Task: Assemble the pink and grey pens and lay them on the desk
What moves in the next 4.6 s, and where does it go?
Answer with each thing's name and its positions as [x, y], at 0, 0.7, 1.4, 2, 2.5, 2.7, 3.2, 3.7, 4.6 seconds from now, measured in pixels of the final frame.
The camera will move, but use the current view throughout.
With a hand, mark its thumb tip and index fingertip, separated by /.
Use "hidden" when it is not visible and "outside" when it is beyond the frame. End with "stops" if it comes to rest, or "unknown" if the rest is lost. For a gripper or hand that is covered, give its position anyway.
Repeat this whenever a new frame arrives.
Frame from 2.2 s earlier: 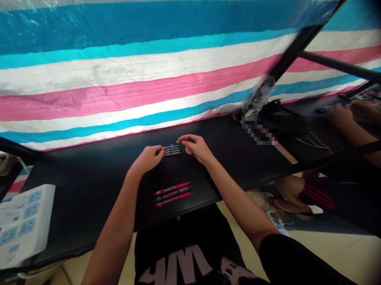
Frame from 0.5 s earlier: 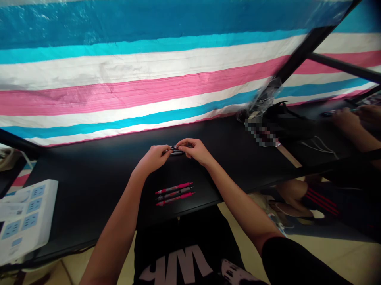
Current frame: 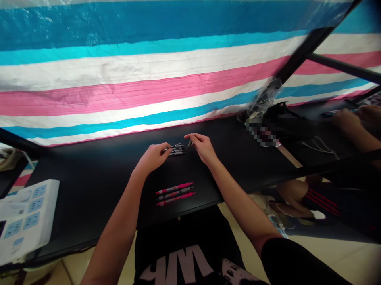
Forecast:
grey pen: [170, 148] [175, 144] [173, 146] [174, 141] [179, 135] [179, 135] [171, 142] [173, 146] [173, 146]
left hand: [171, 150]/[172, 151] [170, 149]/[171, 152] [168, 152]/[171, 150] [163, 146]/[165, 137] [163, 138]/[163, 137] [162, 138]/[161, 136] [163, 143]/[167, 139] [168, 149]/[172, 147] [166, 150]/[171, 148]

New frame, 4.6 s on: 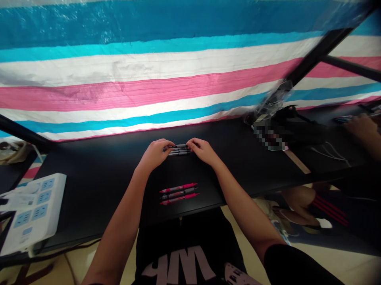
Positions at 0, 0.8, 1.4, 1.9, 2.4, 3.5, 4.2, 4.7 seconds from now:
grey pen: [179, 146] [176, 143] [157, 145] [146, 146] [146, 145] [147, 147] stops
left hand: [171, 149]/[176, 147] [172, 143]/[171, 140] [145, 134]/[148, 138] [130, 133]/[136, 140] [130, 135]/[135, 140] [130, 139]/[134, 142] [129, 139]/[135, 143] [134, 139]/[138, 144]

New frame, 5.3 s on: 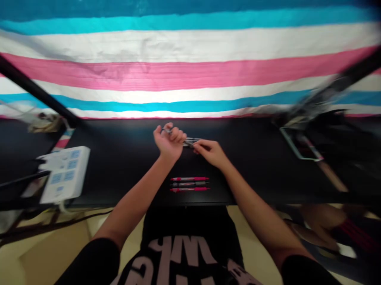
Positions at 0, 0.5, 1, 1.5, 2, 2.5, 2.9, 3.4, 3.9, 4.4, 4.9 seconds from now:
grey pen: [180, 139] [187, 139] [184, 151] stops
pink pen: [190, 179] [190, 179] [190, 179] [184, 183] [189, 147] [182, 139] [175, 136] [180, 137] [187, 146] [186, 148] [184, 147]
left hand: [157, 123]/[168, 131] [174, 144]/[173, 143] [172, 150]/[172, 150] [173, 149]/[172, 150] [189, 150]/[188, 150] [179, 142]/[181, 141] [175, 138]/[173, 138] [176, 142]/[178, 140] [185, 148]/[186, 150] [185, 152]/[184, 152] [184, 149]/[180, 154]
right hand: [189, 146]/[189, 150] [199, 143]/[198, 141] [197, 152]/[196, 152] [194, 175]/[193, 174] [192, 145]/[195, 151] [191, 149]/[193, 143] [191, 153]/[189, 152] [190, 148]/[191, 146] stops

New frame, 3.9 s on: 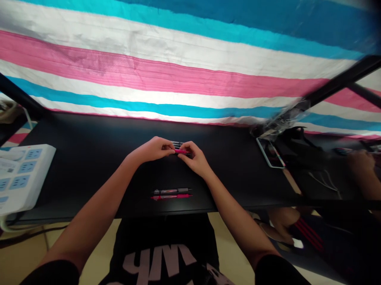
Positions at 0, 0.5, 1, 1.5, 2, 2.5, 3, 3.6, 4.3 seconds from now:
pink pen: [177, 151] [175, 153] [173, 152] [170, 148] [178, 153] [181, 150] stops
left hand: [175, 153]/[174, 154] [173, 156]/[173, 157] [173, 153]/[168, 158] [170, 149]/[165, 154] [178, 155]/[176, 156] [178, 155]/[174, 155] [175, 152]/[172, 155] [174, 151]/[171, 152] [175, 150]/[175, 151]
right hand: [178, 154]/[180, 149] [179, 153]/[180, 153] [179, 154]/[181, 152] [207, 138]/[207, 139] [183, 151]/[183, 151] [188, 148]/[186, 146] stops

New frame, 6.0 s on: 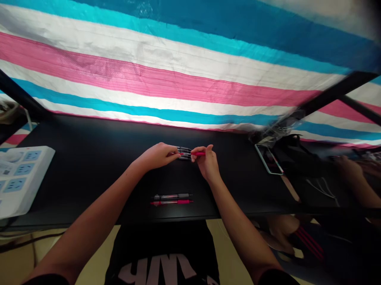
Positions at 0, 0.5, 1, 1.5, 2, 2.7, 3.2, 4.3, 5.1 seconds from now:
pink pen: [179, 154] [179, 152] [183, 157] [188, 151] [187, 145] [188, 145] [184, 149] [182, 155] [181, 155]
left hand: [179, 156]/[174, 160] [177, 154]/[172, 159] [181, 158]/[173, 161] [175, 151]/[176, 152] [173, 147]/[177, 140] [178, 147]/[180, 144] [176, 152]/[175, 149] [176, 157]/[178, 156] [176, 156]/[178, 155]
right hand: [211, 143]/[192, 152] [210, 143]/[192, 152] [188, 151]/[180, 155] [196, 147]/[192, 150] [193, 151]/[192, 147] [193, 149]/[195, 147] [191, 151]/[191, 149] [187, 156]/[188, 158] [188, 156]/[188, 160]

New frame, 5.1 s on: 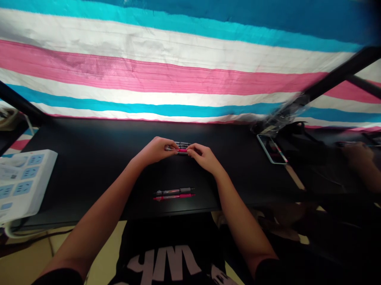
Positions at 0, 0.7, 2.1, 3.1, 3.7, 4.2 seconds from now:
pink pen: [181, 150] [172, 144] [169, 147] stops
left hand: [176, 152]/[178, 151] [162, 123]/[168, 138] [151, 129]/[157, 145] [151, 133]/[153, 144] stops
right hand: [187, 151]/[189, 155] [180, 155]/[183, 158] [179, 153]/[179, 154] stops

